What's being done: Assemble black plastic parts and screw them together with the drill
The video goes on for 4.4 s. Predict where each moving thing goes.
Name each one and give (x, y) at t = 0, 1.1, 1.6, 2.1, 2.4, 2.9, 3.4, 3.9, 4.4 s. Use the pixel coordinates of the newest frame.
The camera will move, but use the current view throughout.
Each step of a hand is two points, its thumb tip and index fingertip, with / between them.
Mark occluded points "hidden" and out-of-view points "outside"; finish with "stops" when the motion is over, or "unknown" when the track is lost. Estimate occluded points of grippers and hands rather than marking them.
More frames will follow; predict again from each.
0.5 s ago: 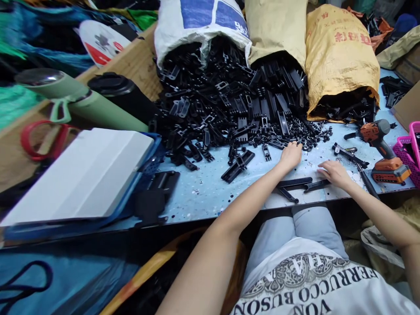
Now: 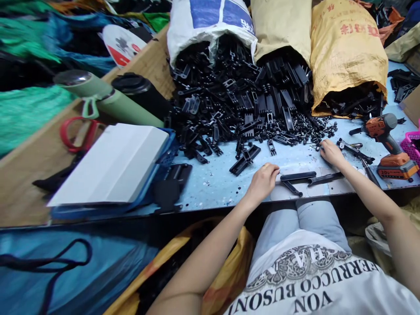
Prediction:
black plastic folding assembly: (299, 178) (300, 174) (293, 169) (308, 176) (311, 179) (314, 180) (313, 184) (309, 186) (307, 173)
left hand: (278, 170)/(281, 170) (294, 187)/(288, 192) (289, 175)/(282, 167) unknown
right hand: (322, 150)/(321, 146) (280, 173)/(277, 171) (282, 158)/(283, 145) (294, 164)/(288, 168) (299, 168)/(292, 170) (301, 172)/(294, 171) (298, 171)/(295, 178) (300, 170)/(295, 171) (305, 184)/(306, 156)

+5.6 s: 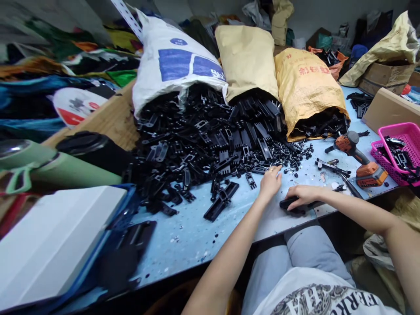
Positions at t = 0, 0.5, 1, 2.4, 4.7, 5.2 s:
black plastic folding assembly: (295, 203) (297, 201) (297, 201) (291, 205) (291, 207) (306, 295)
left hand: (280, 175)/(281, 168) (274, 187)/(276, 186) (273, 203)/(279, 206) (274, 212)/(275, 202) unknown
right hand: (289, 210)/(288, 203) (295, 178)/(297, 172) (296, 179)/(295, 174) (305, 197)/(304, 199) (302, 217)/(315, 204) (332, 310)/(324, 277)

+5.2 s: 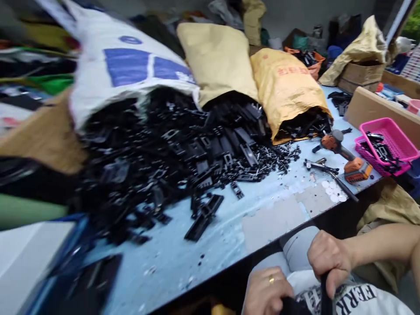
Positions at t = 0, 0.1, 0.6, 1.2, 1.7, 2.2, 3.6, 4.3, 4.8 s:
black plastic folding assembly: (307, 303) (309, 304) (260, 208) (255, 189) stops
black plastic folding assembly: hidden hidden (248, 160) (252, 166) (289, 211) (281, 206) (283, 196) (275, 214) (279, 210)
short black plastic hinge piece: hidden hidden hidden (195, 181) (233, 209) (263, 203) hidden hidden hidden
black plastic arm strip: hidden hidden hidden hidden hidden hidden hidden (309, 164) (301, 188)
right hand: (334, 312)/(324, 279) (328, 295)/(308, 280) (253, 161)/(257, 160) (251, 164)/(254, 161) (296, 214)/(291, 200) (278, 203)/(270, 192) (283, 204)/(277, 185) (311, 169)/(310, 160) (307, 192)/(310, 186)

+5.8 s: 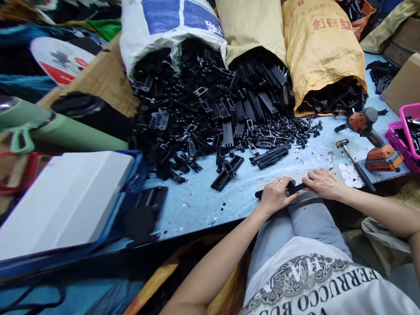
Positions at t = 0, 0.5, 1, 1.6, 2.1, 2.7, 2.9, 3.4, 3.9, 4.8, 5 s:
black plastic folding assembly: (291, 188) (286, 185) (286, 185) (286, 187) (296, 184) (300, 182) (294, 185) (287, 188) (318, 243) (262, 165) (262, 165)
black plastic folding assembly: hidden hidden hidden hidden hidden hidden hidden hidden hidden (283, 123) (291, 168)
black plastic arm strip: (301, 186) (313, 179) (313, 179) (306, 183) (310, 181) (309, 180) (305, 184) (297, 187) hidden hidden hidden
left hand: (299, 194)/(292, 184) (306, 149)/(308, 149) (264, 179)/(263, 177) (273, 187)/(274, 184) (302, 192)/(296, 177) (299, 189)/(293, 178) (290, 185)/(281, 186) (279, 182)/(272, 189) (291, 271)/(306, 234) (221, 139)/(214, 132) unknown
right hand: (304, 189)/(307, 184) (317, 160)/(315, 156) (313, 142)/(313, 141) (302, 173)/(308, 174) (310, 188)/(303, 175) (310, 185)/(310, 173) (307, 187)/(316, 177) (301, 194)/(312, 185) (300, 224)/(287, 212) (286, 132)/(289, 128) (303, 176)/(301, 164)

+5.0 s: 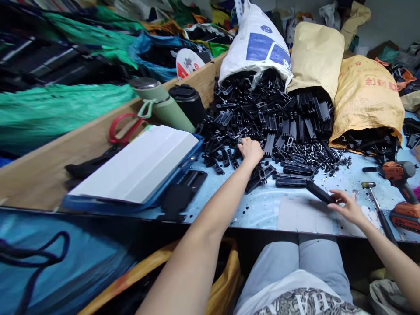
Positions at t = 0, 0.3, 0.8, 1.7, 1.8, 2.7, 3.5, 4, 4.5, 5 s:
black plastic folding assembly: (321, 193) (321, 206) (329, 211) (313, 210) (316, 214) (314, 212) (318, 214) (322, 214) (320, 213) (318, 209)
short black plastic hinge piece: hidden (277, 160) (320, 198) hidden hidden hidden hidden hidden hidden hidden
black plastic arm strip: hidden hidden hidden hidden (333, 153) (324, 225) (326, 216) (332, 214) (335, 214) (345, 214)
right hand: (332, 205)/(331, 192) (324, 213)/(323, 199) (328, 200)/(321, 185) (328, 173)/(327, 166) (333, 161)/(335, 153) (331, 225)/(333, 220) (332, 218)/(334, 216) (333, 219)/(332, 207) (328, 216)/(329, 206) (324, 205)/(323, 206)

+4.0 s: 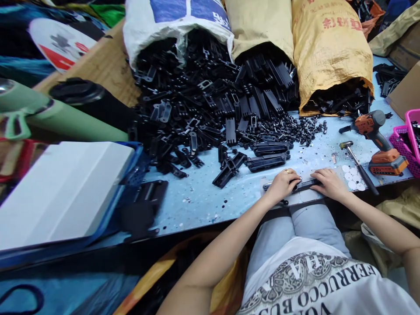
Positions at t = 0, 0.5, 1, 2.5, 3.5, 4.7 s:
black plastic folding assembly: (302, 186) (299, 186) (296, 183) (292, 184) (284, 186) (309, 256)
black plastic arm strip: (312, 183) (313, 182) (323, 180) (313, 183) (307, 188) hidden
left hand: (299, 180)/(302, 181) (298, 180)/(301, 180) (293, 183)/(294, 178) (305, 148)/(309, 146) (261, 186)/(261, 187) (281, 251)/(289, 246)
right hand: (312, 187)/(310, 177) (306, 186)/(305, 178) (299, 178)/(300, 179) (315, 139)/(314, 138) (306, 178)/(302, 183) (332, 257)/(326, 238)

